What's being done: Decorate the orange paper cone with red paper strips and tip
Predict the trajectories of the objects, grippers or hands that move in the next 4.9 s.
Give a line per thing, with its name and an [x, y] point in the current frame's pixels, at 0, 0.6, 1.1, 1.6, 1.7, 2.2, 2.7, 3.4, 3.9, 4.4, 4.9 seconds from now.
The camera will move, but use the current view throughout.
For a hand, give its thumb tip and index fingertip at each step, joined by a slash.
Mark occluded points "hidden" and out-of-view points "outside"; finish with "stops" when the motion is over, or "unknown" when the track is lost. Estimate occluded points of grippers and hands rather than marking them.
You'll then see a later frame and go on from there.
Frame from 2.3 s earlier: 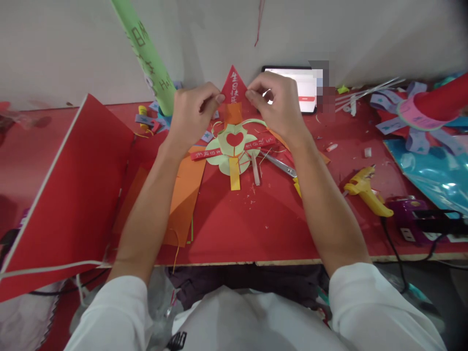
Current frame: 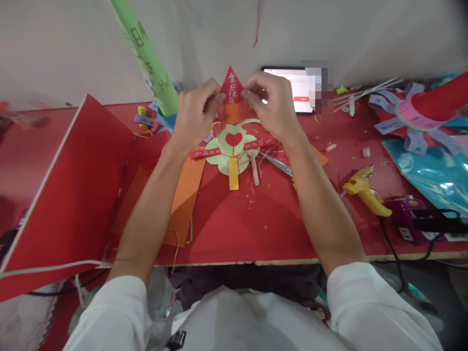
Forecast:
left hand: [230, 90]/[219, 111] [227, 91]/[224, 102] [231, 90]/[228, 100] [228, 94]/[222, 103] [228, 93]/[221, 105] [230, 91]/[228, 94] [230, 89]/[227, 96] [223, 87]/[227, 94] [222, 82]/[227, 92] [233, 73]/[231, 87] [233, 72]/[232, 88]
right hand: [238, 91]/[244, 102] [240, 91]/[241, 97] [241, 89]/[240, 97] [237, 93]/[242, 98] [236, 93]/[243, 98] [241, 88]/[238, 94] [241, 87]/[236, 95] [240, 84]/[232, 94] [242, 80]/[236, 92] stops

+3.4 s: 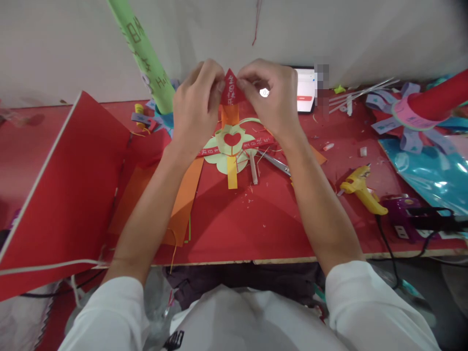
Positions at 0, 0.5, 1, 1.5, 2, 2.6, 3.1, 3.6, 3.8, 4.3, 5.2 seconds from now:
left hand: [221, 85]/[225, 92] [221, 80]/[226, 90] [231, 70]/[230, 85] [232, 69]/[231, 85] [221, 74]/[218, 86] [219, 90]/[221, 96] [222, 93]/[223, 98] [230, 93]/[221, 101] [230, 94]/[221, 100] [226, 95]/[223, 100] [231, 102]/[228, 92]
right hand: [239, 81]/[231, 92] [241, 77]/[235, 90] [243, 78]/[236, 88] [240, 77]/[236, 87] [248, 71]/[243, 85] [243, 88]/[240, 93] [241, 89]/[241, 97] [240, 89]/[241, 97] [238, 89]/[241, 97] [239, 90]/[241, 100] [235, 99]/[232, 97]

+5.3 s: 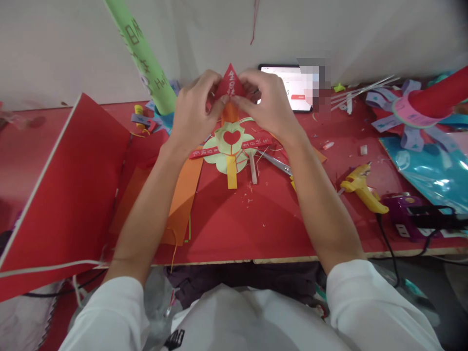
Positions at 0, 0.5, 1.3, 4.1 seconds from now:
left hand: [231, 102]/[226, 93] [221, 99]/[227, 95] [227, 86]/[224, 102] unknown
right hand: [231, 99]/[230, 98] [240, 99]/[231, 99] [243, 85]/[234, 85] [259, 74]/[246, 81]

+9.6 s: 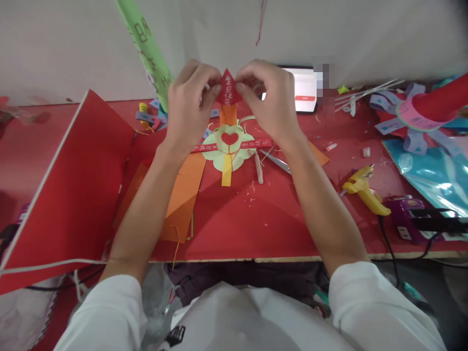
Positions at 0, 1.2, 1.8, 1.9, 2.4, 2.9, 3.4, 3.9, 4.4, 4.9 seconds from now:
left hand: [227, 87]/[226, 86] [221, 81]/[225, 91] [219, 87]/[227, 94] [221, 85]/[229, 93] [233, 84]/[232, 93] [230, 86]/[233, 95] [222, 87]/[227, 93] [225, 81]/[226, 91] [222, 86]/[219, 95] [223, 91]/[221, 94]

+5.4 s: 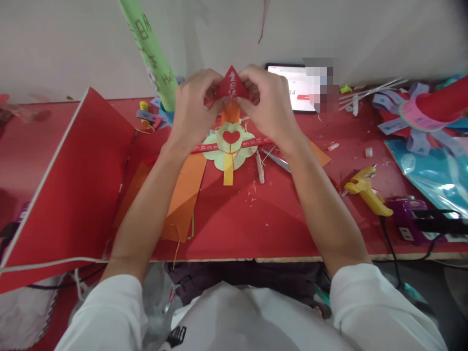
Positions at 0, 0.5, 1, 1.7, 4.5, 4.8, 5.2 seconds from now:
orange paper cone with red tip and green flower base: [231, 116] [233, 118] [232, 117] [230, 116] [244, 111] [244, 106] [238, 101]
left hand: [236, 98]/[227, 96] [231, 89]/[232, 97] [231, 89]/[229, 97] [231, 83]/[222, 97] [255, 120]/[238, 121] [253, 114]/[238, 114] [249, 109]/[231, 112]
right hand: [233, 101]/[230, 96] [232, 101]/[234, 100] [235, 90]/[239, 102] [237, 90]/[238, 103] [260, 167]/[241, 165] [256, 168]/[240, 164] [258, 171]/[234, 165]

